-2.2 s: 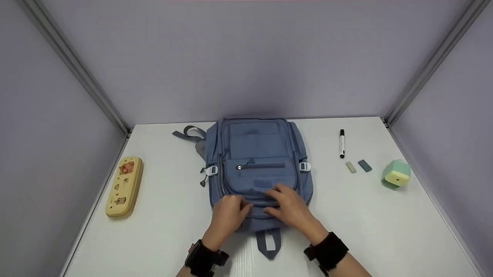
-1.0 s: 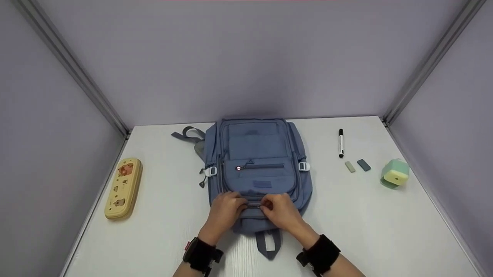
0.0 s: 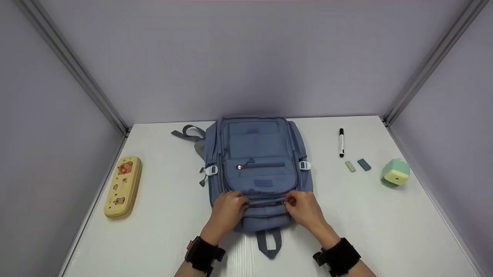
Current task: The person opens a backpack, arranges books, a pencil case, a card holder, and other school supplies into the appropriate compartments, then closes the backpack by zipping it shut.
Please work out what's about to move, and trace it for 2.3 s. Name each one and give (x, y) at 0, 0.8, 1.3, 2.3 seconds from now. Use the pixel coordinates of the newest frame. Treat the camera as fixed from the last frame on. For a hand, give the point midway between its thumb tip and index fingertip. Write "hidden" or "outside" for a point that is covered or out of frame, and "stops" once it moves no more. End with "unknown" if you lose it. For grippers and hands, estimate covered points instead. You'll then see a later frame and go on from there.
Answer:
left hand: (247, 204) (261, 206) (260, 208) (260, 210)
right hand: (284, 203) (299, 196) (304, 186) (301, 160)

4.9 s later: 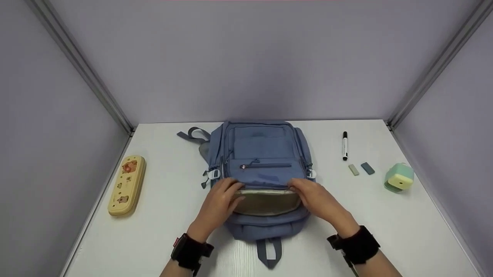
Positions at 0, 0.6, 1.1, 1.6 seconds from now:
left hand: (243, 192) (239, 179) (242, 158) (236, 147)
right hand: (288, 189) (294, 174) (297, 158) (315, 151)

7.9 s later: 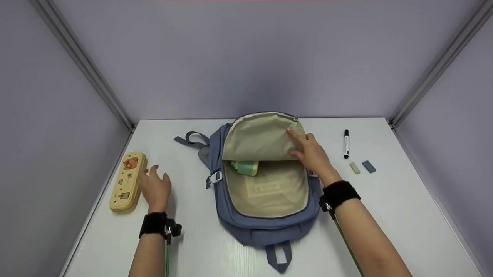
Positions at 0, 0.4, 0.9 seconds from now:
yellow cartoon pencil case: (128, 182) (128, 182) (142, 179)
left hand: (159, 170) (133, 188) (146, 186)

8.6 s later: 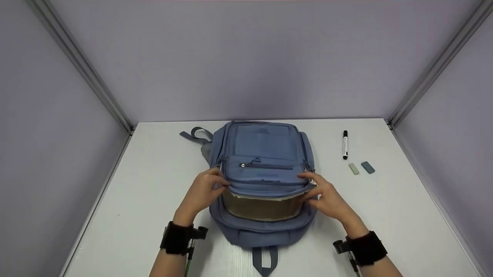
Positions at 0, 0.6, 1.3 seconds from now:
left hand: (226, 187) (229, 195) (262, 193)
right hand: (303, 201) (314, 181) (305, 161)

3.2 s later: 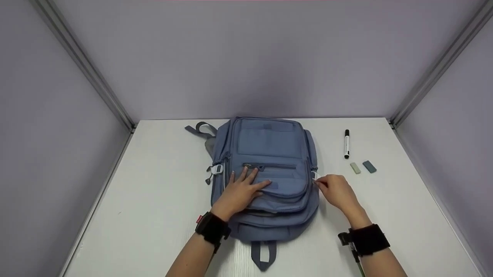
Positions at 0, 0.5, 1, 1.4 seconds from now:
right hand: (316, 184) (315, 191) (311, 203) (308, 209)

